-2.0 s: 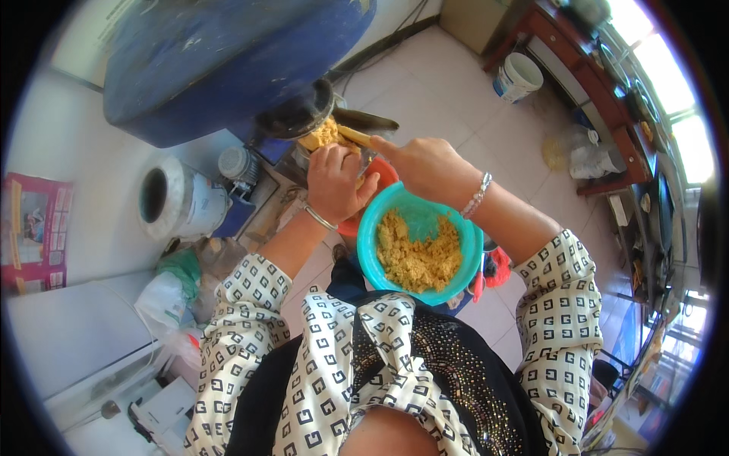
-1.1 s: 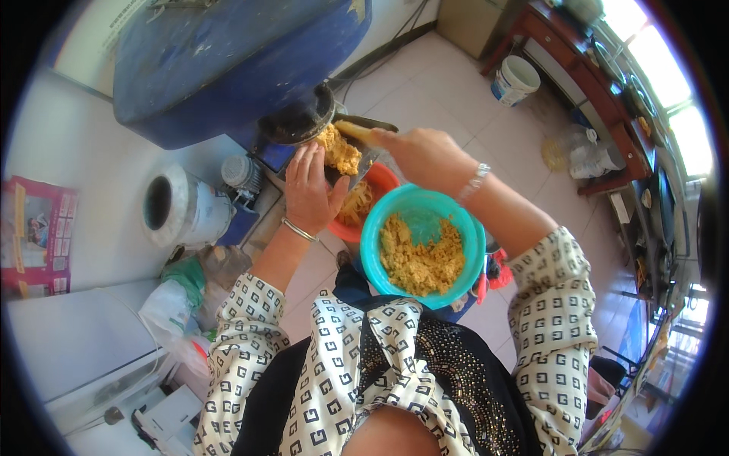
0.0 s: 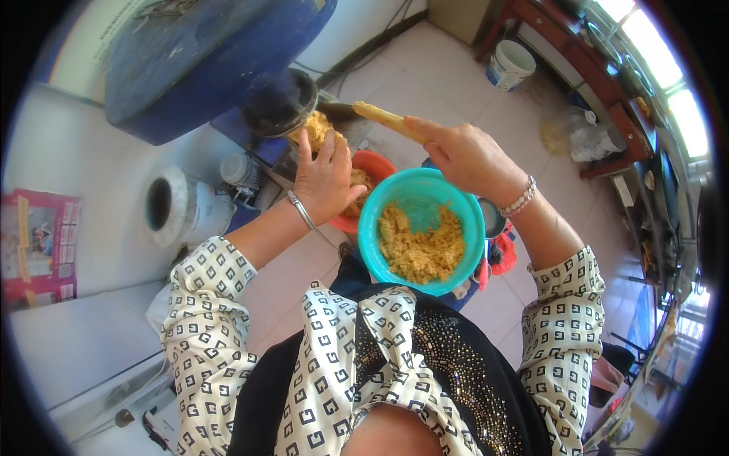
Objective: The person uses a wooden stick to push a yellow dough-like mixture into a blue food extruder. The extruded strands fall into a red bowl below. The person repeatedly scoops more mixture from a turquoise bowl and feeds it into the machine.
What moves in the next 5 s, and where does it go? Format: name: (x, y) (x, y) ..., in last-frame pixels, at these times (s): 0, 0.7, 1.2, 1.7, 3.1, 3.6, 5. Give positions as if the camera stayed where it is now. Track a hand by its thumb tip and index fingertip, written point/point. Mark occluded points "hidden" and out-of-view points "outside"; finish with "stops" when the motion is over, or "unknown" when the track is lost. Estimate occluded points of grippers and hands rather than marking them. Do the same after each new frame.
wooden stick: (390, 121) (363, 150) (352, 129) (353, 139) (354, 118) (343, 122) (347, 126)
left hand: (360, 188)/(344, 145) (356, 201)/(334, 160) (374, 165)/(342, 152) (353, 172)/(328, 138) (331, 159)/(310, 134) (336, 164)/(309, 135) (351, 167)/(322, 133)
right hand: (430, 144)/(412, 123) (421, 179)/(394, 149) (406, 159)/(378, 129) (408, 178)/(379, 141) (402, 152)/(378, 120) (387, 147)/(363, 118) (396, 162)/(369, 127)

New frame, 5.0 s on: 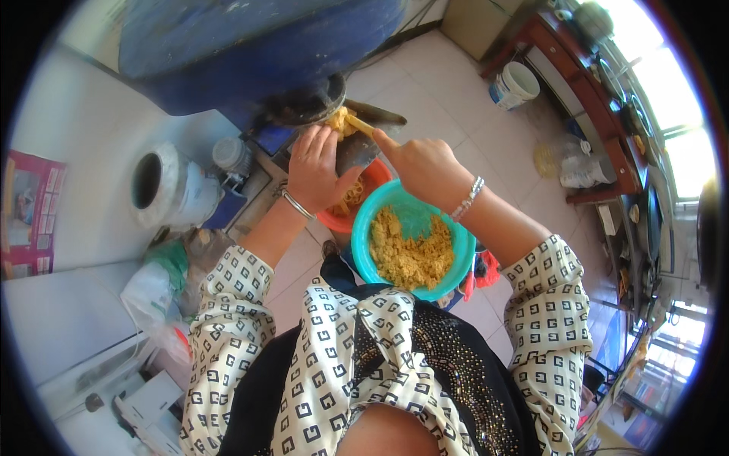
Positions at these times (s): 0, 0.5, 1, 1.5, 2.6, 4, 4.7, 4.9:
wooden stick: (362, 127) (362, 124) (374, 121) (358, 118) (364, 129) (369, 143) (370, 124) (365, 124)
left hand: (360, 167)/(335, 130) (368, 170)/(341, 124) (373, 160)/(341, 118) (379, 167)/(352, 130) (378, 172)/(352, 138) (361, 182)/(334, 139) (368, 177)/(346, 137) (376, 180)/(350, 138)
right hand: (404, 168)/(383, 131) (400, 156)/(382, 127) (417, 159)/(399, 123) (395, 158)/(380, 124) (421, 160)/(392, 126) (420, 178)/(394, 145) (408, 170)/(393, 130) (402, 168)/(387, 127)

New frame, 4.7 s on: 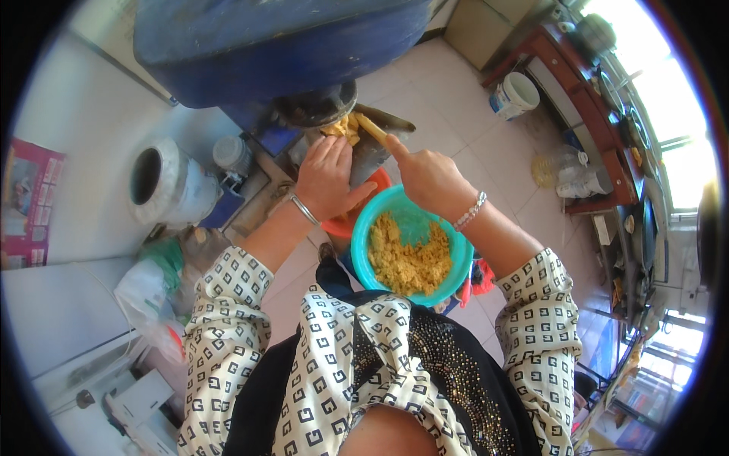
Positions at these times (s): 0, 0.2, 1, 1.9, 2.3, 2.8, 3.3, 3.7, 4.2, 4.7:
wooden stick: (375, 130) (369, 130) (363, 127) (384, 146) (371, 136) (371, 139) (381, 143) (467, 200) (457, 240) (446, 244)
turquoise plastic bowl: (411, 245) (411, 245) (411, 245) (411, 245) (411, 245) (411, 245) (411, 245) (411, 243) (370, 211) (381, 218)
lump of yellow dough: (343, 129) (343, 131) (340, 133) (342, 133) (341, 129) (340, 126) (346, 137) (301, 108) stops
left hand: (371, 184)/(349, 142) (378, 186)/(354, 143) (347, 166)/(326, 125) (364, 183)/(342, 141) (368, 184)/(348, 142) (377, 183)/(352, 136) (376, 207)/(368, 162) (370, 267)/(359, 260) (377, 236)/(354, 217) (361, 220)/(355, 208)
right hand: (411, 178)/(397, 138) (405, 176)/(391, 134) (404, 167)/(386, 131) (432, 185)/(412, 150) (418, 177)/(395, 141) (415, 182)/(396, 145) (415, 191)/(402, 149) (476, 241)/(479, 239) (442, 273)/(451, 266) (435, 274)/(445, 267)

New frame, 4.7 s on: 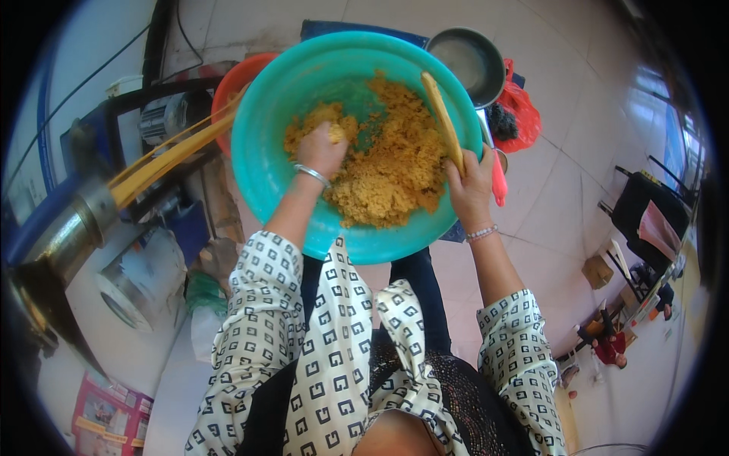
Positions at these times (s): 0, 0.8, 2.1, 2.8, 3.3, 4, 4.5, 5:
wooden stick: (444, 123) (437, 119) (507, 122) (466, 94) (438, 91) (433, 73) stops
turquoise plastic bowl: (355, 146) (354, 146) (330, 145) (335, 146) (319, 150) (336, 146) stops
handful of crumbly yellow dough: (326, 129) (333, 124) (305, 116) (335, 133) (342, 156) (348, 151) (312, 130) (324, 109)
left hand: (347, 143)/(333, 134) (349, 128)/(339, 96) (332, 92)/(308, 80) (336, 100)/(327, 107) (333, 123)/(328, 125) (344, 168)/(336, 134) (312, 142)/(293, 125) (322, 125)/(297, 93)
right hand: (449, 164)/(457, 151) (446, 160)/(454, 150) (496, 166)/(492, 150) (465, 144)/(471, 134) (434, 142)/(441, 126) (437, 120)/(447, 103) stops

